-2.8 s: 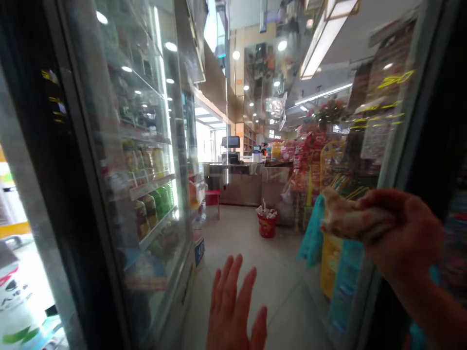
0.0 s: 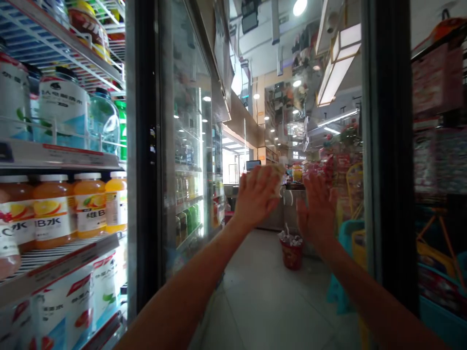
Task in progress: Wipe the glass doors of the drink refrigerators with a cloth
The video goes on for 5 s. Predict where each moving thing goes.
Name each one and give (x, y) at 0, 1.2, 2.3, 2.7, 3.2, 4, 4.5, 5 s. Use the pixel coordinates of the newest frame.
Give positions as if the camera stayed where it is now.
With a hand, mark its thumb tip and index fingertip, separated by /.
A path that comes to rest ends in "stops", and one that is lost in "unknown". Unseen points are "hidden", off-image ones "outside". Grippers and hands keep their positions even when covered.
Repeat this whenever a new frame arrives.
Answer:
beige cleaning cloth: (267, 179) (240, 248) (250, 235) (285, 231) (342, 218) (325, 253) (274, 286) (261, 292)
black-framed glass refrigerator door: (259, 175) (249, 198) (254, 194) (252, 192) (254, 191) (255, 195) stops
left hand: (264, 191)/(265, 171) (235, 262)/(239, 244) (240, 254)/(237, 233) (236, 262)/(226, 240) (241, 282)/(231, 261) unknown
right hand: (298, 200)/(304, 177) (282, 229)/(277, 212) (238, 264)/(233, 241) (289, 236)/(281, 219) (318, 249)/(315, 230) (320, 281)/(310, 266) (278, 300)/(265, 288) (263, 301)/(250, 291)

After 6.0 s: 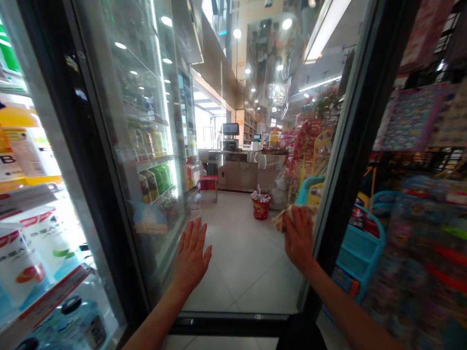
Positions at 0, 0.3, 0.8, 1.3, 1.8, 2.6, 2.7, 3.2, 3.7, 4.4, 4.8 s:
beige cleaning cloth: (292, 218) (275, 193) (234, 171) (224, 177) (156, 166) (198, 147) (123, 133) (203, 97) (295, 108) (223, 20) (212, 39)
black-framed glass refrigerator door: (230, 141) (232, 141) (235, 141) (233, 143) (240, 142) (237, 129) (239, 129) (234, 115) (222, 110) (225, 112) (227, 110)
left hand: (208, 243)/(206, 224) (211, 241)/(208, 222) (235, 188)/(226, 166) (235, 196)/(232, 172) (181, 175)/(164, 155) (197, 159)/(198, 137) (157, 140)/(138, 120) (218, 121)/(217, 92) (288, 118)/(310, 94) (238, 45)/(239, 9) (221, 63)/(226, 35)
right hand: (288, 225)/(281, 210) (264, 211)/(258, 199) (246, 195)/(246, 170) (244, 197)/(232, 182) (262, 178)/(261, 157) (267, 149)/(269, 122) (277, 146)/(282, 119) (293, 132)/(303, 99) (324, 113)/(341, 76) (337, 88)/(354, 49) (291, 75)/(295, 43)

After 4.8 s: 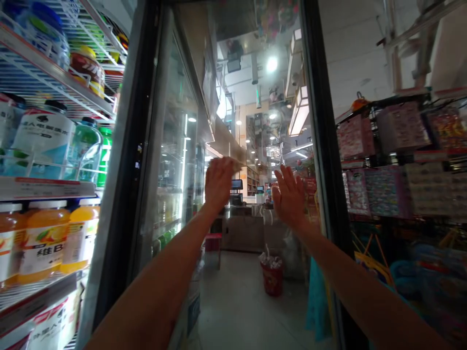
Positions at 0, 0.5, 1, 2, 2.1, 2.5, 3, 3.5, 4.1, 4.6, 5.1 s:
beige cleaning cloth: (225, 166) (162, 183) (200, 173) (188, 166) (217, 174) (219, 178) (215, 178) (260, 161) (298, 159) (247, 190) (275, 182)
black-framed glass refrigerator door: (233, 204) (238, 201) (238, 201) (233, 201) (235, 200) (233, 202) (233, 200) (228, 195) stops
left hand: (230, 177)/(233, 163) (181, 186)/(172, 174) (197, 181)/(199, 167) (200, 174)/(198, 160) (212, 182)/(215, 167) (218, 186)/(222, 172) (225, 189)/(224, 172) (204, 200)/(187, 178) unknown
right hand: (274, 187)/(273, 170) (255, 190)/(253, 174) (239, 192)/(236, 176) (238, 180)/(235, 166) (236, 179)/(233, 166) (235, 179)/(230, 166) (224, 185)/(217, 170) (255, 172)/(250, 160) (283, 167)/(289, 153) (252, 197)/(245, 183) (271, 193)/(266, 179)

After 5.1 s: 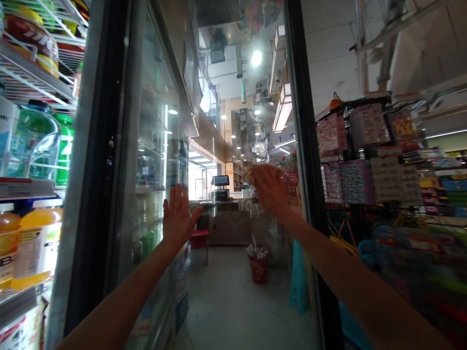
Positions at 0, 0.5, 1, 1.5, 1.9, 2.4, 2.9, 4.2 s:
beige cleaning cloth: (261, 176) (286, 163) (265, 200) (269, 193) (268, 173) (204, 222) (176, 216) (161, 224)
black-framed glass refrigerator door: (215, 194) (219, 196) (217, 198) (218, 200) (222, 201) (227, 204) (230, 205) (231, 207)
left hand: (201, 208)/(186, 188) (206, 215)/(194, 194) (208, 224)/(197, 202) (208, 230)/(197, 208) (200, 239)/(191, 217) (179, 249)/(166, 227) (148, 260)/(137, 237) (125, 256)/(115, 235)
right hand: (258, 187)/(253, 173) (272, 178)/(273, 163) (266, 206)/(260, 191) (261, 209)/(256, 192) (253, 192)/(253, 175) (205, 232)/(193, 220) (174, 230)/(161, 219) (162, 241)/(147, 234)

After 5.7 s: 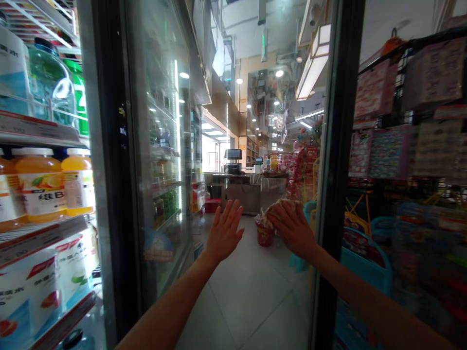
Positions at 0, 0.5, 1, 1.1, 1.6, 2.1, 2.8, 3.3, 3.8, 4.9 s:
beige cleaning cloth: (282, 212) (274, 200) (227, 201) (216, 227) (191, 200) (159, 198) (196, 210) (223, 237) (274, 219) (245, 206)
left hand: (243, 226)/(243, 207) (227, 235)/(226, 216) (197, 235)/(190, 216) (191, 235)/(184, 216) (167, 240)/(160, 221) (139, 240)/(132, 221) (167, 231)/(160, 212) (197, 237)/(193, 218) (228, 239)/(227, 220) (206, 233)/(199, 215)
right hand: (280, 218)/(270, 206) (267, 225)/(259, 211) (227, 216)/(216, 203) (218, 230)/(203, 222) (190, 220)/(178, 209) (155, 217)/(147, 205) (198, 232)/(185, 220) (226, 239)/(212, 230) (266, 235)/(260, 221) (239, 228)/(230, 215)

